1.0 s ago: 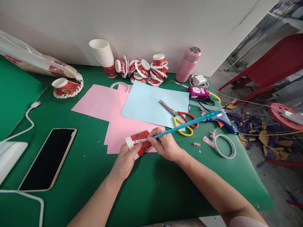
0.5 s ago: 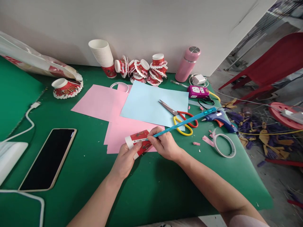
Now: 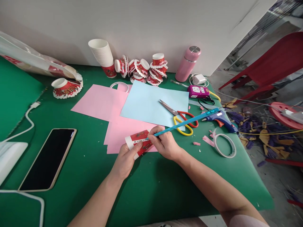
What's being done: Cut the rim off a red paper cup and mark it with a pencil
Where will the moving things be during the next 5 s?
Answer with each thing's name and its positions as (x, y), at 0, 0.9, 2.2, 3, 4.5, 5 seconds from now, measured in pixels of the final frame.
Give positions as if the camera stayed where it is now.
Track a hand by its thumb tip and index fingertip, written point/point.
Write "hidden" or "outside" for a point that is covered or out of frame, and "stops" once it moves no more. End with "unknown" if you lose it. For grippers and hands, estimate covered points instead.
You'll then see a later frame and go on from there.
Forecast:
long blue pencil: (185, 123) (183, 121) (175, 120) (175, 118) (187, 130) (189, 129)
left hand: (143, 139)/(146, 132) (144, 139)/(147, 134) (137, 134)/(146, 133) (141, 136)/(146, 132) (140, 134)/(145, 131) (142, 136)/(146, 133)
right hand: (149, 135)/(150, 138) (149, 136)/(150, 139) (154, 126)/(153, 131) (149, 130)/(150, 137) (150, 139)/(150, 142) (149, 138)/(149, 139)

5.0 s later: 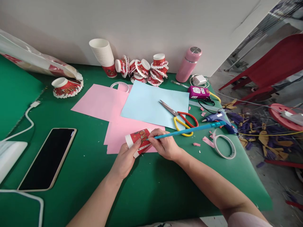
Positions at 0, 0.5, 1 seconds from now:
long blue pencil: (189, 131) (180, 121) (184, 122)
left hand: (142, 137)/(146, 134) (142, 138)/(148, 134) (146, 148)/(148, 144)
right hand: (150, 138)/(149, 140) (157, 129)/(156, 135) (164, 129)/(160, 135)

